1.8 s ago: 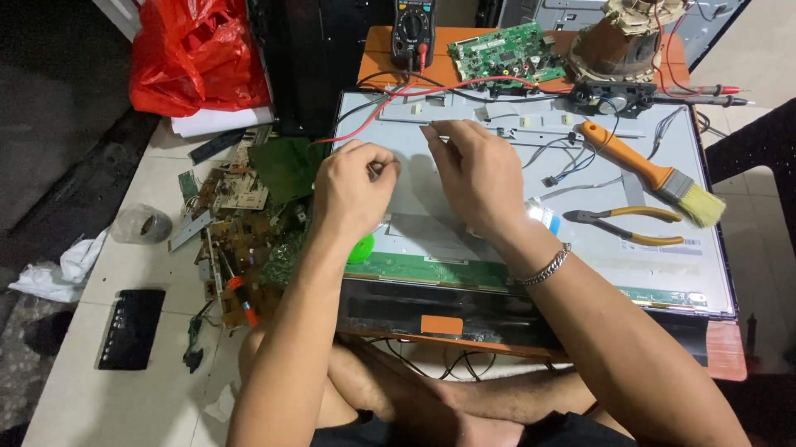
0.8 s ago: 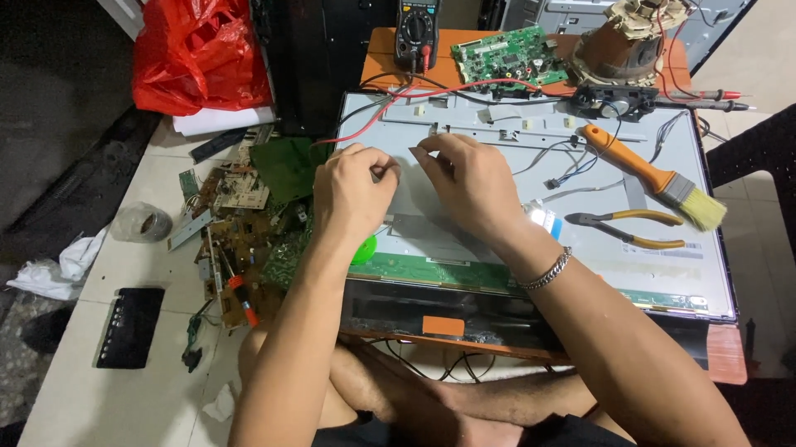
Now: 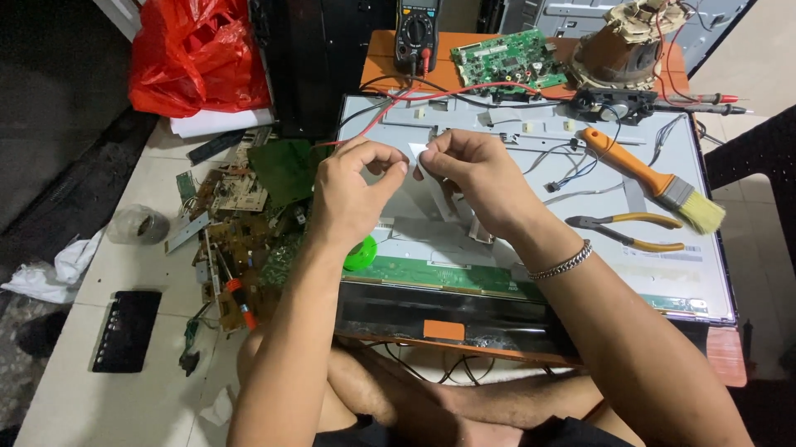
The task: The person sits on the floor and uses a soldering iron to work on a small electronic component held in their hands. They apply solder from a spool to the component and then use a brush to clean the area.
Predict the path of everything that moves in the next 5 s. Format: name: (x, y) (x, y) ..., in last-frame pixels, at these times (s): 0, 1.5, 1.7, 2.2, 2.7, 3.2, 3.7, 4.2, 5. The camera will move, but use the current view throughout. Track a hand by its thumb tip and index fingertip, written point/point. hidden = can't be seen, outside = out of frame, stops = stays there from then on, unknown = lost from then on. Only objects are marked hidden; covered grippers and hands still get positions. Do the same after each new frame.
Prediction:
flat metal cutter blade: (417, 151) (422, 156) (415, 170) (411, 174) hidden hidden hidden hidden hidden
left hand: (402, 167)/(404, 165) (392, 183)/(394, 184) (391, 182)/(393, 182) (393, 183)/(393, 185) stops
right hand: (415, 155)/(416, 167) (435, 158)/(428, 143) (427, 172)/(419, 158) (423, 172)/(418, 167) (423, 173)/(419, 178) (420, 170)/(419, 178) (419, 172)/(417, 179) (422, 167)/(419, 175) (415, 173)/(413, 176)

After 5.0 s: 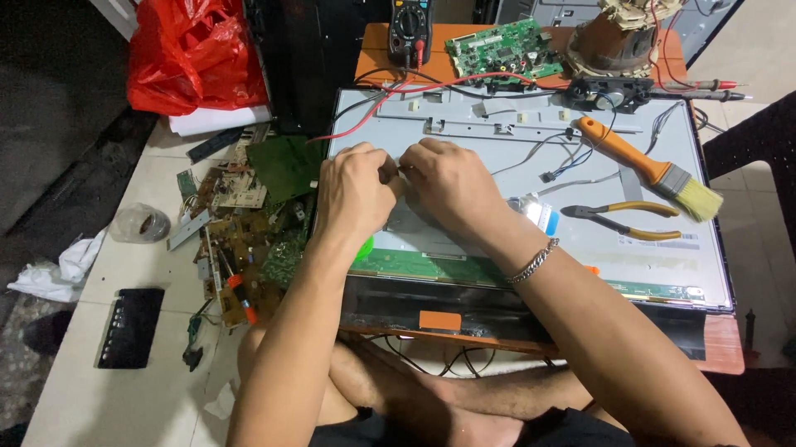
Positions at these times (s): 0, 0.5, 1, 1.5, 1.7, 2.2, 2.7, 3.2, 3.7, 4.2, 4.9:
left hand: (394, 176)/(391, 180) (394, 180)/(394, 180) (391, 171)/(391, 172) (391, 168)/(394, 168) (392, 162)/(394, 162) (395, 168)/(397, 166) (396, 172)/(397, 174) (399, 165)/(402, 163) (391, 169)/(393, 173) (388, 175)/(391, 178) (391, 181)/(395, 183)
right hand: (410, 165)/(407, 169) (423, 158)/(417, 159) (428, 143)/(426, 136) (422, 143)/(421, 129) (438, 136)/(427, 131) (414, 147)/(415, 151) (416, 169)/(412, 170) (420, 164)/(417, 167) (410, 162)/(419, 152) (428, 158)/(420, 146) (421, 180)/(418, 179)

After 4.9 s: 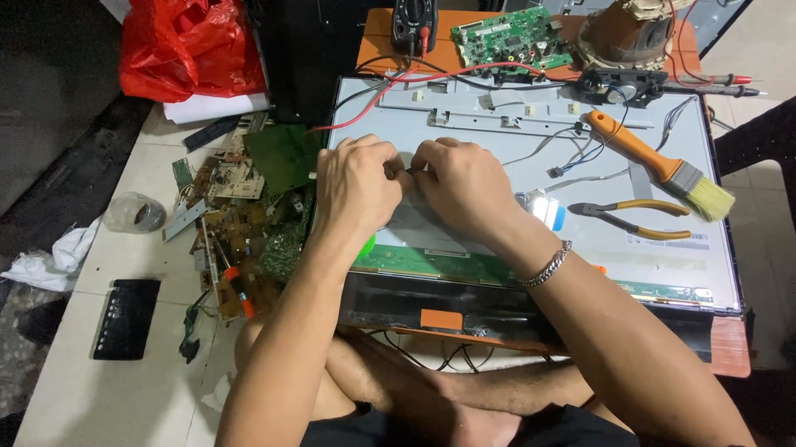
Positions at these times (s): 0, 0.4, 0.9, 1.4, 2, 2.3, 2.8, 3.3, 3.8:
orange soldering iron: (230, 274) (230, 274) (230, 274) (230, 274) (230, 274) (230, 276) (234, 271) (185, 249) (273, 253)
flat metal cutter blade: hidden hidden hidden hidden (476, 149) hidden hidden hidden (493, 163)
left hand: (395, 174)/(399, 175) (397, 173)/(400, 175) (397, 161)/(396, 169) (411, 160)/(407, 163) (258, 172)/(257, 164) (246, 267)/(231, 291) (254, 275)/(246, 290) (205, 265)/(203, 262) (298, 325)/(300, 332)
right hand: (426, 173)/(423, 172) (428, 170)/(426, 169) (485, 139)/(481, 136) (427, 155)/(432, 160) (465, 121)/(466, 125) (449, 124)/(450, 134) (439, 130)/(439, 133) (432, 129)/(430, 130) (359, 298)/(305, 296)

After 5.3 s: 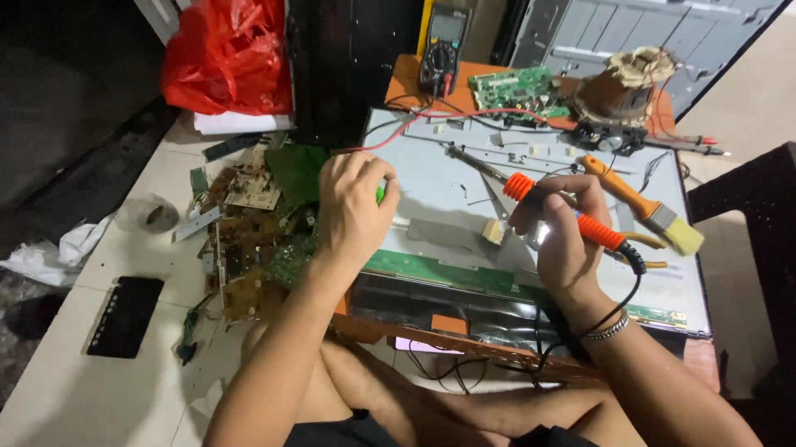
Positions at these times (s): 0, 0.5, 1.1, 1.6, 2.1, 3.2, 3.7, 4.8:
orange soldering iron: (527, 192) (501, 211) (491, 217) stops
green solder spool: (379, 194) (361, 195) (379, 214) stops
left hand: (390, 183)/(387, 183) (386, 198)/(390, 203) (386, 194)/(389, 198) stops
right hand: (552, 199)/(539, 188) (521, 221)/(511, 208) (512, 230)/(503, 217) stops

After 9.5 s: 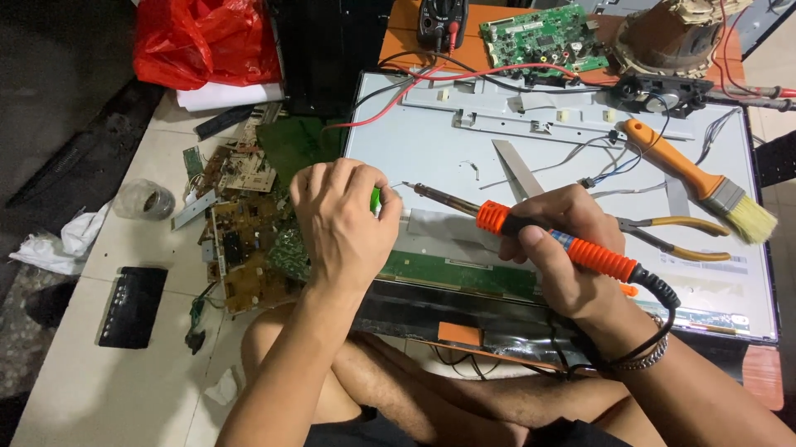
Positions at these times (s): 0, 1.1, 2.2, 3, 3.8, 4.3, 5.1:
orange soldering iron: (502, 221) (503, 221) (500, 222) (497, 222) (499, 222) (497, 222) (517, 209)
green solder spool: (374, 197) (374, 198) (373, 198) (372, 198) (373, 198) (373, 198) (357, 199)
left hand: (378, 188)/(380, 191) (378, 186)/(378, 188) (375, 187)/(377, 189) (373, 189)/(376, 189) (375, 187)/(378, 192) (376, 187)/(378, 192) (361, 170)/(369, 177)
right hand: (530, 240)/(516, 218) (529, 241)/(514, 217) (526, 240)/(510, 218) (523, 240)/(508, 218) (524, 238)/(509, 214) (522, 240)/(506, 215) (536, 223)/(525, 210)

